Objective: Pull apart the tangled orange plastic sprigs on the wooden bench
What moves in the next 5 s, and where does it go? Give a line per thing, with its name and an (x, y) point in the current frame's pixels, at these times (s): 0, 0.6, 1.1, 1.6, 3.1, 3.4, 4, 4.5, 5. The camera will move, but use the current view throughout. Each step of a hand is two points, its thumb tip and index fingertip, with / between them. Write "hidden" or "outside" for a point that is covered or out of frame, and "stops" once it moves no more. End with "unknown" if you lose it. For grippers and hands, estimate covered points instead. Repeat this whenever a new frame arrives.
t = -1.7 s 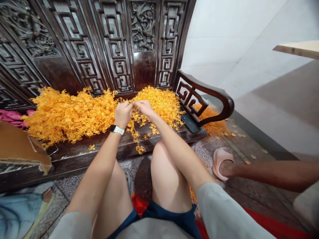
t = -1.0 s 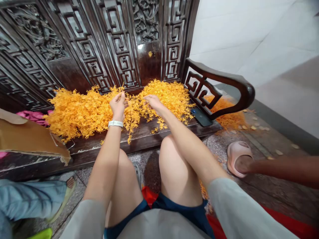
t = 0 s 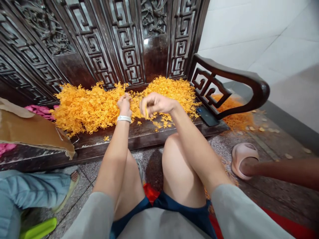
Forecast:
orange plastic sprig: (131, 101) (133, 100) (139, 95) (137, 93) (137, 94) (128, 98) (137, 90) (142, 92) (136, 97)
left hand: (131, 89)/(131, 93) (123, 86)/(125, 89) (141, 94)/(139, 95) (133, 89)/(131, 95) (137, 95)/(133, 94) (129, 92)/(126, 96) (130, 94)/(129, 94) (143, 91)/(136, 95) (136, 94)/(129, 97)
right hand: (142, 110)/(145, 109) (136, 99)/(138, 99) (144, 95)/(146, 98) (144, 90)/(148, 92) (135, 100)/(142, 98) (140, 121)/(140, 114) (146, 94)/(146, 91) (144, 92)/(144, 92) (135, 106)/(138, 106)

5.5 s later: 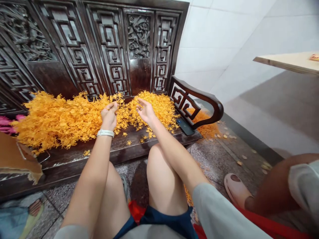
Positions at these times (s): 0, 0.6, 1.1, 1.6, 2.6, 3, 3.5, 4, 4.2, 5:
orange plastic sprig: (119, 103) (127, 107) (125, 107) (123, 106) (106, 105) (107, 98) (113, 101) (115, 102) (118, 103) (126, 104)
left hand: (119, 102)/(116, 103) (128, 108)/(126, 109) unknown
right hand: (141, 97)/(140, 97) (128, 100)/(133, 103) (119, 109)/(121, 109) (126, 107)/(127, 108) (116, 122)/(113, 125) (148, 102)/(149, 100) (150, 102)/(150, 99) (150, 98)/(148, 98) (147, 105)/(145, 104) (137, 99)/(141, 104)

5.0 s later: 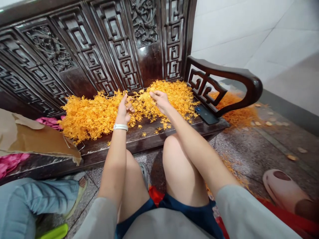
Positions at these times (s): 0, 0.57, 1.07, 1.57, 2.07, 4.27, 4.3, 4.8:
orange plastic sprig: (137, 98) (138, 100) (130, 93) (124, 97) (112, 96) hidden hidden hidden
orange plastic sprig: hidden hidden hidden hidden hidden (159, 74) (159, 74) (179, 78)
left hand: (126, 92)/(132, 99) (127, 99)/(131, 101) (126, 96)/(124, 97) (129, 98)/(124, 99) (118, 96)/(119, 95) (145, 70)/(151, 75) (148, 66)/(153, 74) (183, 67)/(171, 81)
right hand: (147, 91)/(152, 96) (151, 90)/(155, 95) (142, 100)/(144, 103) (132, 134)/(138, 138) (140, 97)/(142, 101) (157, 81)/(164, 81) (157, 81)/(164, 81) (180, 70)/(182, 77)

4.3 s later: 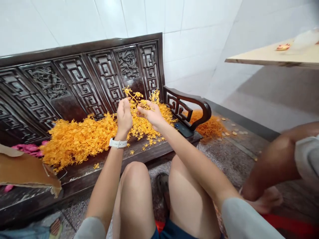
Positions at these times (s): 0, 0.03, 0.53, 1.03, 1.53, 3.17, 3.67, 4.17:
orange plastic sprig: (137, 102) (136, 101) (152, 103) (145, 107) (129, 120) (123, 118) (130, 111) (117, 109)
left hand: (126, 100)/(131, 102) (128, 97)/(133, 101) (153, 96)/(147, 105) (145, 99)/(145, 107) (125, 104)/(128, 112) unknown
right hand: (135, 106)/(140, 106) (135, 106)/(141, 106) (152, 98)/(154, 102) (143, 98)/(145, 105) (122, 104)/(127, 111) (119, 114)/(121, 117) unknown

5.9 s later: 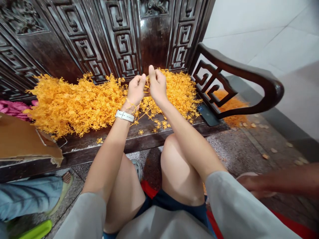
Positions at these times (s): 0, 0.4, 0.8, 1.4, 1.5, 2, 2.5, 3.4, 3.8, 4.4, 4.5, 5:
orange plastic sprig: (145, 96) (144, 103) (142, 106) (149, 92) (149, 91) (144, 93) (136, 94) (145, 71) (139, 75) (143, 82) stops
left hand: (149, 70)/(147, 81) (149, 66)/(150, 81) (146, 62)/(149, 80) (158, 73)/(146, 90) (161, 76)/(146, 93) (126, 66)/(121, 82) (134, 68)/(133, 84) (145, 76)/(144, 77) (143, 78)/(140, 83) (147, 77)/(145, 86) (146, 73)/(143, 87) (134, 68)/(141, 75)
right hand: (150, 63)/(150, 78) (147, 59)/(149, 77) (148, 58)/(149, 78) (144, 57)/(157, 78) (143, 59)/(158, 80) (172, 59)/(167, 74) (148, 73)/(147, 75) (143, 76)/(145, 77) (141, 73)/(142, 82) (148, 66)/(143, 76) (146, 66)/(141, 78) (160, 55)/(144, 75)

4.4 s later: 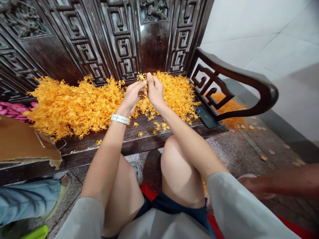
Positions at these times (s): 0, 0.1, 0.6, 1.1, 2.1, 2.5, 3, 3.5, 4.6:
orange plastic sprig: (143, 85) (142, 87) (142, 86) (136, 99) (139, 89) (145, 88) (143, 88) (135, 87) (142, 87)
left hand: (147, 81)/(145, 89) (146, 77)/(143, 89) (134, 71)/(141, 78) (125, 68)/(131, 79) (137, 75)/(143, 77) (143, 78)/(143, 87) (139, 74)/(140, 89) (128, 71)/(134, 88) (143, 83)/(137, 91)
right hand: (148, 70)/(142, 79) (146, 70)/(140, 81) (159, 60)/(144, 78) (158, 68)/(156, 79) (142, 86)/(142, 90) (146, 84)/(145, 86) (147, 84)/(148, 82) (139, 73)/(138, 81) (138, 85)/(146, 86)

